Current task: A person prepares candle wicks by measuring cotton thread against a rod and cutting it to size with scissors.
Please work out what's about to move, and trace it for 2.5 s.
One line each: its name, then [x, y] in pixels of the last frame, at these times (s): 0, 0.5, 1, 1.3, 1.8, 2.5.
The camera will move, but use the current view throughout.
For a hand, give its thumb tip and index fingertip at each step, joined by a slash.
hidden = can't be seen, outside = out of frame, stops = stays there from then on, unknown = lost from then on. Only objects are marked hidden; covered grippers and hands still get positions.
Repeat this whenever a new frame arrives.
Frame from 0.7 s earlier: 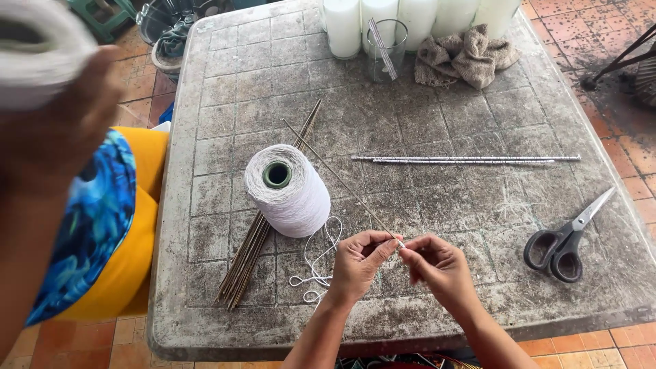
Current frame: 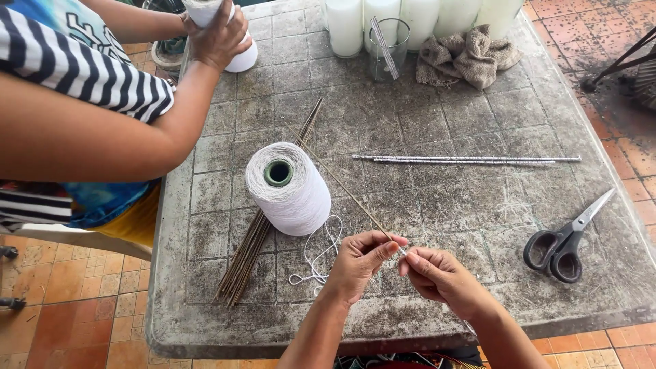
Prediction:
left hand: [395, 246]/[403, 243] [392, 244]/[391, 241] [393, 246]/[392, 244] [392, 250]/[399, 243] [399, 254]/[402, 247] [402, 262]/[393, 257]
right hand: [412, 256]/[403, 275] [406, 258]/[399, 248] [409, 254]/[407, 249] [409, 258]/[402, 268] [414, 256]/[410, 280] [414, 263]/[409, 281]

